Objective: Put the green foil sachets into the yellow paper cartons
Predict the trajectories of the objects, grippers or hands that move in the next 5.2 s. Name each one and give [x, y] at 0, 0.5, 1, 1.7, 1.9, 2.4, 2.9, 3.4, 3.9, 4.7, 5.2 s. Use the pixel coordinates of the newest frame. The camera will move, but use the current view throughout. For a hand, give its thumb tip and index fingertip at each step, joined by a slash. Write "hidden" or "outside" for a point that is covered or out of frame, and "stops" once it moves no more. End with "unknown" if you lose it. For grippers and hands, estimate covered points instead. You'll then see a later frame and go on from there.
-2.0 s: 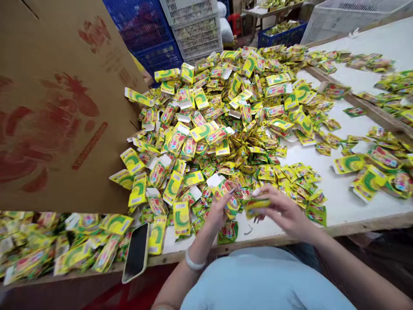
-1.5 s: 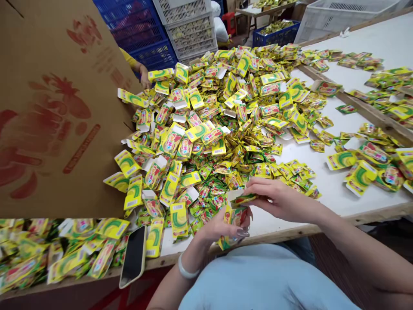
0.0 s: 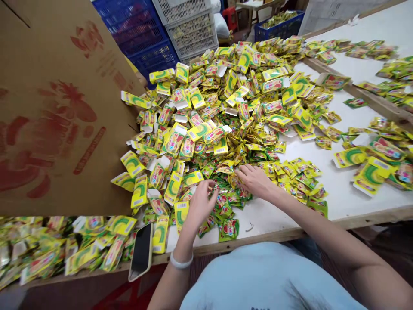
yellow paper carton: [194, 178] [194, 178] [194, 178] [215, 171] [230, 180] [224, 195] [241, 210] [254, 220] [408, 157] stops
yellow paper carton: hidden hidden hidden hidden [174, 185] [174, 185] [174, 185] [174, 185] [174, 185] [174, 185] [204, 194]
bunch of foil sachets: hidden [259, 179] [237, 192] [252, 198] [253, 193] [259, 208] [247, 199] hidden hidden hidden hidden
bunch of foil sachets: hidden hidden hidden hidden hidden hidden hidden hidden hidden [246, 193] [255, 188]
left hand: [215, 189]/[216, 184] [216, 187]/[216, 191] [232, 190]/[228, 200] [215, 182]/[222, 174] [234, 201]/[245, 199] [232, 187]/[235, 188] [261, 223]/[250, 210] [272, 245]/[267, 213] [235, 193]/[237, 183] [243, 194]/[242, 195] unknown
right hand: [239, 182]/[236, 178] [260, 177]/[263, 183] [241, 194]/[243, 192] [252, 198]/[248, 195] [255, 194]/[251, 192] [265, 214]/[254, 210] [251, 201]/[242, 202] [262, 224]/[256, 230] [286, 191]/[278, 176] [250, 189]/[253, 186] [254, 191]/[256, 191]

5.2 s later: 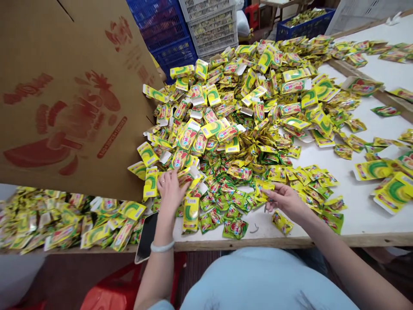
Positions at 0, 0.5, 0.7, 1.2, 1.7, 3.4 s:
yellow paper carton: [213, 189] [244, 202] [249, 206] [251, 208] [258, 215] hidden
bunch of foil sachets: [265, 189] [272, 179] [259, 188] [258, 199] [263, 208] hidden
right hand: [263, 192]/[265, 193] [271, 187]/[272, 182] [259, 192]/[259, 191] [262, 200]/[255, 200] [271, 205]/[271, 213] [306, 213]/[316, 183]

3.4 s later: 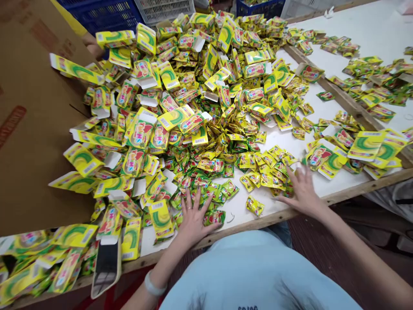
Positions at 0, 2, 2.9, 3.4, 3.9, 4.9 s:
yellow paper carton: hidden hidden [214, 182] [203, 196] [219, 204] [237, 217]
bunch of foil sachets: hidden [241, 193] [243, 194] [244, 195] [249, 174] hidden
left hand: [218, 223]/[214, 195] [211, 201]/[204, 187] [222, 191]/[225, 181] [206, 186]/[213, 179] [232, 212]/[230, 205] [255, 243]/[252, 217]
right hand: [274, 194]/[280, 167] [238, 200]/[236, 200] [235, 214]/[218, 213] [245, 194]/[243, 192] [242, 184]/[240, 178] [245, 222]/[238, 225]

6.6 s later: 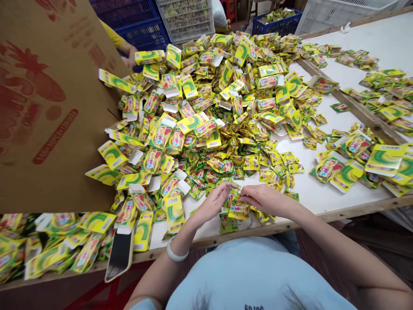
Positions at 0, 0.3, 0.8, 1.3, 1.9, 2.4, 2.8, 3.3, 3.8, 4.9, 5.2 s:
yellow paper carton: [207, 129] [207, 129] [207, 129] [207, 124] [225, 171] [235, 187] [242, 199] [245, 207] [244, 208] [272, 201] [317, 171]
bunch of foil sachets: [237, 203] [236, 200] [240, 190] [262, 182] [270, 168] [248, 185] [254, 184] [259, 211] [256, 202] hidden hidden
left hand: [234, 191]/[238, 192] [241, 206]/[237, 187] [239, 195]/[239, 181] [213, 132]/[207, 121] [235, 173]/[231, 170] unknown
right hand: [240, 199]/[243, 202] [238, 195]/[241, 198] [243, 187]/[243, 183] [261, 183]/[261, 184] [266, 173]/[267, 166] [252, 189]/[245, 191] [252, 188]/[252, 183] [268, 208]/[254, 209] [260, 205]/[249, 205] [288, 193]/[285, 199] [275, 158]/[281, 156]

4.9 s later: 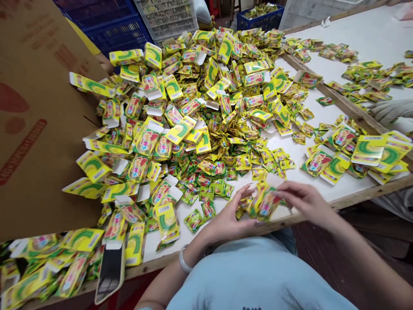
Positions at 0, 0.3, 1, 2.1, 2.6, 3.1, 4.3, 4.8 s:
yellow paper carton: [265, 202] [306, 168] stops
yellow paper carton: [166, 220] [166, 220] [166, 220] [166, 220] [166, 220] [159, 222] [227, 218] [237, 229]
bunch of foil sachets: hidden hidden [248, 185] [240, 192] [222, 191] [226, 196] [243, 201] [245, 225]
left hand: [260, 227]/[251, 186] [207, 167]/[199, 162] [219, 194]/[220, 184] [207, 182]/[208, 187] [219, 191]/[219, 189] [178, 218]/[154, 213] [252, 235]/[240, 233] [254, 241]/[252, 224]
right hand: [279, 194]/[277, 200] [266, 158]/[271, 155] [252, 184]/[258, 186] [241, 191]/[247, 197] [226, 195]/[231, 193] [225, 203]/[225, 203] [246, 205]/[238, 200] [248, 227]/[240, 231]

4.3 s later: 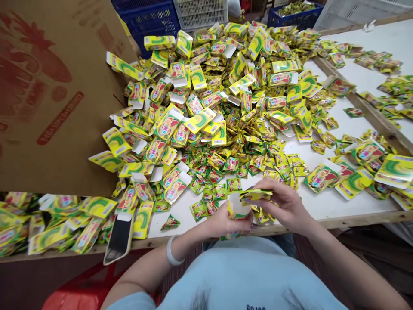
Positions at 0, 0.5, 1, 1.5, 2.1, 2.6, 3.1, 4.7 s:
yellow paper carton: [238, 209] [244, 223] [252, 224] [386, 152] stops
yellow paper carton: [199, 121] [199, 121] [199, 121] [199, 121] [199, 121] [204, 116] [238, 197] [390, 176]
bunch of foil sachets: [256, 196] [252, 220] hidden hidden hidden hidden hidden hidden
bunch of foil sachets: hidden hidden hidden [246, 201] [242, 193] [260, 189] [265, 169] hidden
left hand: [260, 230]/[247, 227] [258, 237]/[257, 221] [262, 243]/[262, 217] [236, 191]/[233, 183] [239, 192]/[243, 190] [211, 123]/[198, 111] [246, 188]/[249, 196] [217, 160]/[214, 156]
right hand: [258, 200]/[251, 194] [255, 223]/[246, 225] unknown

